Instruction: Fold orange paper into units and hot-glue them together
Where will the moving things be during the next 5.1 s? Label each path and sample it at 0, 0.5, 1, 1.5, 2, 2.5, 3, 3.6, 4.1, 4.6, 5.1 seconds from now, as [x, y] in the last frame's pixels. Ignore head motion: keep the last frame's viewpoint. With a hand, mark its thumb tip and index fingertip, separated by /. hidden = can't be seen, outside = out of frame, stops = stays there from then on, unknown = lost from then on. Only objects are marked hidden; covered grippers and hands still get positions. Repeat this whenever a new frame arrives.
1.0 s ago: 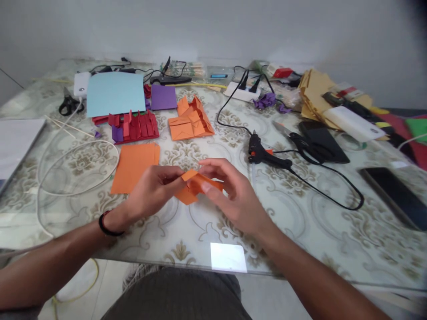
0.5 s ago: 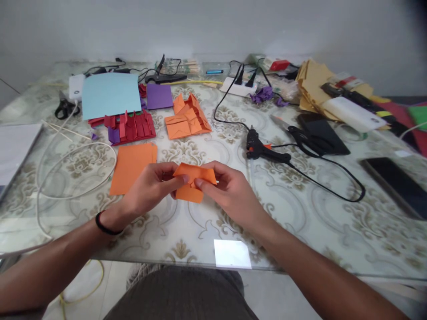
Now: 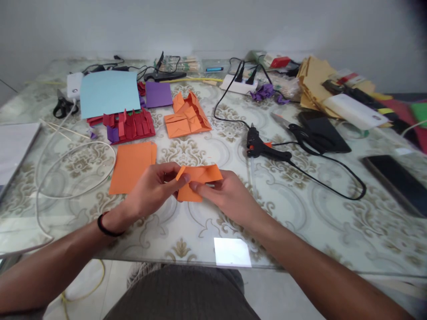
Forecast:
folded orange paper unit: [194, 180] [193, 181] [194, 180] [195, 179] [191, 183] [189, 184] [190, 185] [191, 187] [192, 183] [188, 194] [186, 201]
left hand: [194, 178]/[178, 188] [192, 177]/[177, 191] [187, 173]/[187, 167] [183, 173]/[185, 169] [178, 174]/[181, 177] [190, 182]/[184, 183] [189, 179]/[185, 183] [188, 179]/[183, 186] [187, 175]/[189, 181] [190, 184]/[187, 193] [191, 188]/[185, 202]
right hand: [188, 185]/[188, 185] [188, 186]/[188, 189] [197, 171]/[197, 169] [208, 173]/[203, 168] [205, 176]/[199, 177] [193, 179]/[194, 173] [193, 179]/[197, 180] [194, 176]/[196, 180] [197, 173]/[198, 177] [193, 181]/[194, 187] [194, 187]/[194, 188]

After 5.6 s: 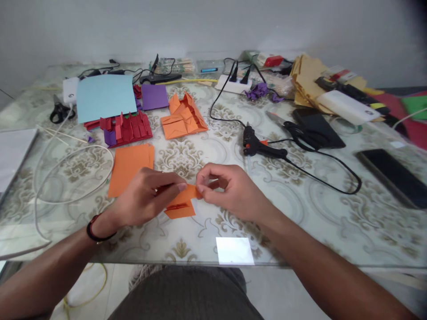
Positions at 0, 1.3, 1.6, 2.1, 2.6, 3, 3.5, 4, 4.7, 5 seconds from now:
folded orange paper unit: [182, 199] [197, 187] [209, 180] [186, 170] [189, 191] [192, 199] [193, 195] [191, 195] [185, 161] [193, 169]
left hand: [184, 184]/[182, 197] [187, 183]/[177, 185] [180, 173]/[174, 180] [183, 169]/[178, 174] [191, 182]/[180, 190] [186, 180]/[186, 179] [181, 184]/[187, 187] [189, 180]/[188, 189] [177, 163]/[170, 165] [189, 182]/[186, 177]
right hand: [200, 190]/[200, 189] [200, 174]/[202, 177] [209, 166]/[211, 170] [191, 176]/[193, 172] [187, 186]/[194, 180] [194, 180]/[193, 178] [196, 183]/[193, 177] [189, 183]/[189, 178] [185, 187]/[188, 176] [193, 179]/[196, 180]

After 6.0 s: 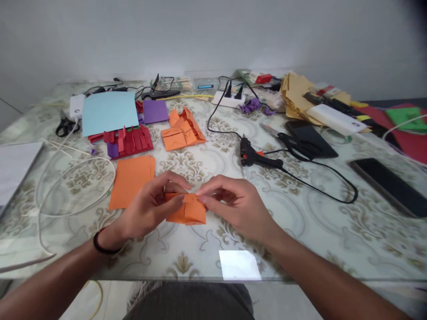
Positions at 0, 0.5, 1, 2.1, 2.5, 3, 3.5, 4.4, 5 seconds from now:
folded orange paper unit: [189, 208] [189, 213] [189, 209] [186, 211] [182, 189] [187, 203] [186, 195] [188, 190] [184, 192]
left hand: [186, 197]/[190, 191] [181, 202]/[190, 206] [189, 204]/[188, 199] [191, 207]/[186, 216] [181, 181]/[177, 171] [185, 188]/[190, 182] [189, 204]/[190, 175] [187, 197]/[186, 175] [180, 199]/[191, 183]
right hand: [199, 196]/[196, 198] [200, 207]/[196, 206] [195, 198]/[196, 203] [191, 203]/[197, 211] [194, 194]/[200, 202] [190, 203]/[186, 190] [200, 185]/[201, 192] [202, 182]/[200, 174] [196, 195]/[193, 182]

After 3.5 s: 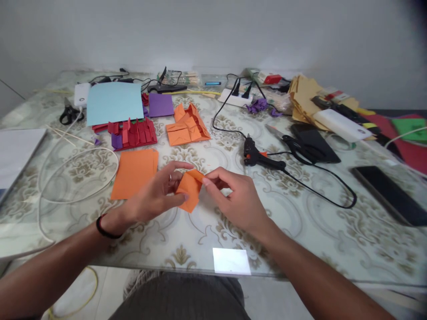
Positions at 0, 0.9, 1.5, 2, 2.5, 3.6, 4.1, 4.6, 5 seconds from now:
folded orange paper unit: [189, 189] [192, 184] [187, 186] [190, 184] [191, 180] [193, 179] [191, 179] [187, 177] [188, 184]
left hand: [192, 198]/[194, 170] [190, 190]/[190, 169] [183, 192]/[195, 178] [191, 195]/[199, 177] [189, 190]/[190, 189] [189, 192]/[194, 179] [184, 186]/[189, 179] [183, 179]/[184, 178] [185, 188]/[185, 160]
right hand: [203, 180]/[204, 187] [205, 177]/[204, 169] [198, 190]/[197, 177] [196, 192]/[197, 191] [197, 190]/[193, 191] [211, 189]/[198, 192] [196, 200]/[192, 192] [193, 203]/[191, 184] [194, 189]/[193, 183]

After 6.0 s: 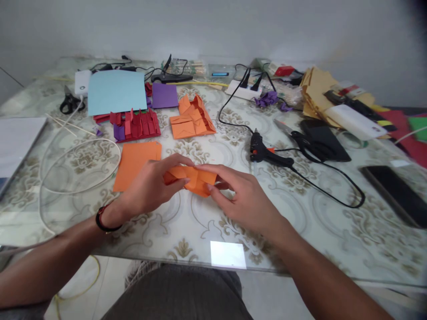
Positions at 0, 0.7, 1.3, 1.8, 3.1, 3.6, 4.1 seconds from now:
folded orange paper unit: [195, 180] [195, 189] [197, 189] [199, 191] [196, 183] [202, 180] [201, 181]
left hand: [186, 178]/[192, 166] [187, 185]/[197, 177] [186, 189]/[197, 178] [186, 190]/[190, 192] [188, 174]/[191, 164] [185, 182]/[200, 173] [194, 177]/[193, 176]
right hand: [211, 185]/[193, 169] [206, 184]/[201, 182] [200, 184]/[199, 177] [211, 184]/[202, 175] [207, 176]/[210, 169] [222, 179]/[212, 174] [206, 176]/[206, 167]

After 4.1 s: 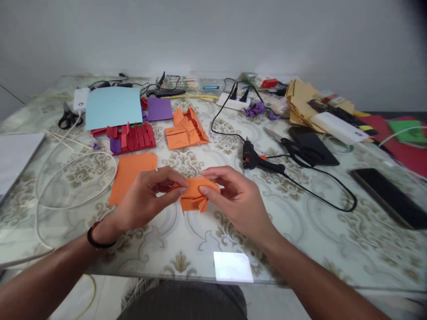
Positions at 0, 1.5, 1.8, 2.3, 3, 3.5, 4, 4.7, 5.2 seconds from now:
folded orange paper unit: [194, 192] [191, 193] [188, 202] [190, 207] [182, 201] [192, 195] [197, 197] [192, 197] [193, 205]
left hand: [187, 188]/[187, 187] [187, 191]/[182, 196] [190, 196]/[179, 205] [191, 193]/[179, 208] [183, 187]/[179, 199] [186, 184]/[184, 188] [189, 189]/[167, 204] [189, 192]/[177, 201] [187, 187]/[189, 186]
right hand: [199, 187]/[199, 178] [196, 185]/[196, 188] [191, 192]/[193, 198] [192, 191]/[192, 195] [202, 188]/[207, 193] [199, 184]/[202, 188] [200, 185]/[201, 189] [194, 192]/[196, 180] [195, 190]/[193, 184]

